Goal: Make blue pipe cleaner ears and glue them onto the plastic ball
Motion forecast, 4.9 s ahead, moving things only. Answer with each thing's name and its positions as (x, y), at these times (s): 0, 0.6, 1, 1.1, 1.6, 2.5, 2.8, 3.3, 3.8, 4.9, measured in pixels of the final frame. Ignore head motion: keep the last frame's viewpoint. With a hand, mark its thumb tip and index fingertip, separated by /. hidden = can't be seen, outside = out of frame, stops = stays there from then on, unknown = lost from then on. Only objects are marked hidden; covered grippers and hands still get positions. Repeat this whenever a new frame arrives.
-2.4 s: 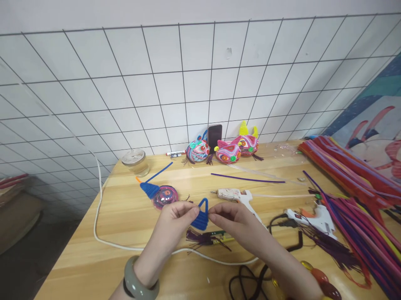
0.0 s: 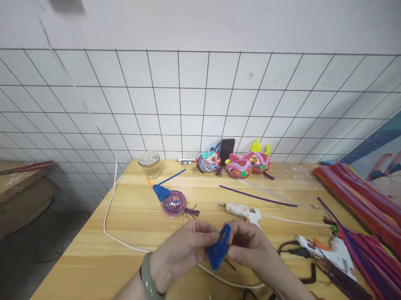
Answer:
blue pipe cleaner ear with open loop tip: (219, 248) (219, 230) (217, 221) (216, 220) (215, 226) (215, 229) (213, 228) (212, 228) (212, 224) (210, 227)
left hand: (222, 235)/(224, 241) (219, 220)/(220, 223) (220, 227)/(225, 217) (217, 224)/(223, 217) (219, 223)/(222, 224) (218, 220)/(216, 221) (215, 215)/(214, 218) (215, 216)/(215, 219) (207, 201)/(216, 217) (210, 207)/(215, 224)
right hand: (226, 255)/(228, 245) (223, 231)/(223, 229) (225, 217)/(218, 221) (225, 216)/(216, 216) (221, 221)/(217, 220) (219, 222)/(218, 228) (218, 224)/(215, 230) (217, 224)/(214, 231) (218, 221)/(214, 227) (216, 224)/(214, 232)

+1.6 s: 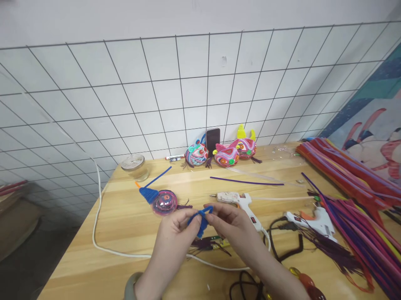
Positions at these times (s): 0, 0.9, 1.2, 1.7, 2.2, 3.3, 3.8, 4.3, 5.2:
left hand: (205, 217)/(209, 217) (204, 214)/(203, 215) (201, 210)/(201, 212) (201, 211)/(202, 213) (191, 198)/(203, 211) (195, 202)/(204, 218) (192, 202)/(202, 216) (201, 212)/(199, 216) (202, 212)/(200, 215)
right hand: (206, 215)/(203, 214) (205, 216)/(206, 222) (204, 219)/(203, 225) (204, 218)/(202, 226) (205, 215)/(203, 222) (204, 218)/(203, 226) (203, 216)/(207, 226) (209, 210)/(209, 218) (202, 217)/(202, 224)

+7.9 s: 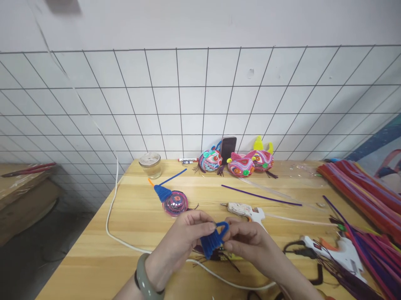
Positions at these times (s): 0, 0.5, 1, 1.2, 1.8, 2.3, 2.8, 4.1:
blue pipe cleaner ear with open loop tip: (213, 240) (215, 244) (217, 249) (217, 250) (216, 224) (216, 227) (217, 228) (213, 227)
left hand: (217, 225)/(214, 226) (221, 230)/(216, 229) (222, 235)/(220, 233) (224, 237)/(223, 234) (215, 226)/(224, 223) (218, 229)/(224, 228) (220, 229)/(225, 227) (215, 215)/(214, 217)
right hand: (222, 244)/(222, 249) (223, 248)/(223, 254) (224, 255)/(221, 237) (223, 254)/(224, 246) (222, 229)/(222, 227) (220, 227)/(220, 224) (221, 224)/(219, 219) (221, 223)/(216, 222)

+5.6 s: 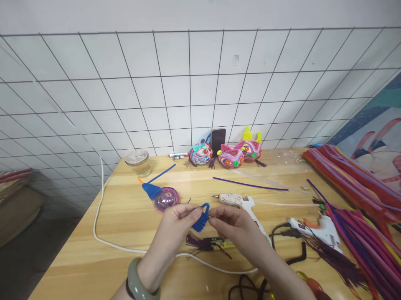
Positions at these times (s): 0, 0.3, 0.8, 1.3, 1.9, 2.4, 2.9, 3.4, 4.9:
blue pipe cleaner ear with open loop tip: (201, 219) (202, 218) (203, 220) (204, 222) (203, 223) (200, 220) (200, 225) (204, 232) (208, 217)
left hand: (205, 211)/(206, 211) (209, 217)/(205, 207) (208, 220)/(205, 213) (209, 222)/(206, 216) (206, 210)/(207, 217) (203, 207)/(204, 214) (204, 209)/(204, 218) (207, 216)/(210, 226) (203, 209)/(207, 211)
right hand: (208, 219)/(205, 218) (210, 217)/(207, 215) (208, 221)/(207, 222) (208, 221)/(208, 228) (207, 221)/(209, 227) (212, 219)/(208, 223) (210, 221)/(211, 228) (210, 229)/(212, 238) (213, 216)/(214, 218)

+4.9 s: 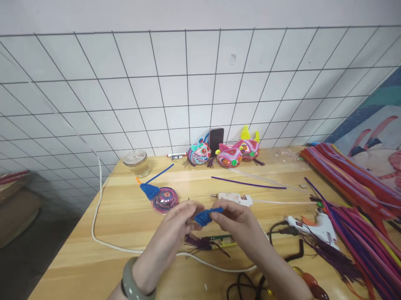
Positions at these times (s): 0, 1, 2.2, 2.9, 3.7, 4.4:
blue pipe cleaner ear with open loop tip: (206, 217) (205, 224) (204, 227) (202, 225) (196, 216) (206, 234)
left hand: (200, 208)/(205, 210) (209, 218)/(208, 214) (207, 214)/(207, 222) (206, 211)/(204, 221) (188, 199)/(196, 206) (210, 220)/(208, 223)
right hand: (210, 215)/(211, 218) (211, 208)/(208, 216) (208, 214)/(205, 210) (211, 210)/(207, 206) (230, 235)/(224, 229) (220, 232)/(213, 222)

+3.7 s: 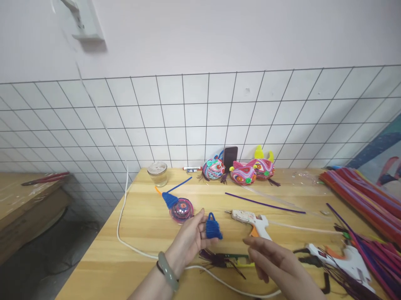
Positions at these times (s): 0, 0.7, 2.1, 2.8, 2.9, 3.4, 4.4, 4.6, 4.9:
blue pipe cleaner ear with open loop tip: (212, 227) (224, 245) (223, 236) (225, 233) (224, 234) (222, 234) (231, 243) stops
left hand: (205, 210)/(212, 218) (228, 231)/(225, 235) (223, 224)/(221, 230) (229, 228)/(228, 228) (229, 229)/(230, 229) (230, 228)/(229, 231) (236, 233)/(235, 242) stops
right hand: (248, 248)/(241, 244) (237, 244)/(229, 236) (232, 245)/(222, 231) (232, 242)/(226, 231) (232, 242)/(225, 232) (230, 242)/(223, 231) (234, 234)/(238, 248) (234, 234)/(237, 249) (236, 235)/(242, 251)

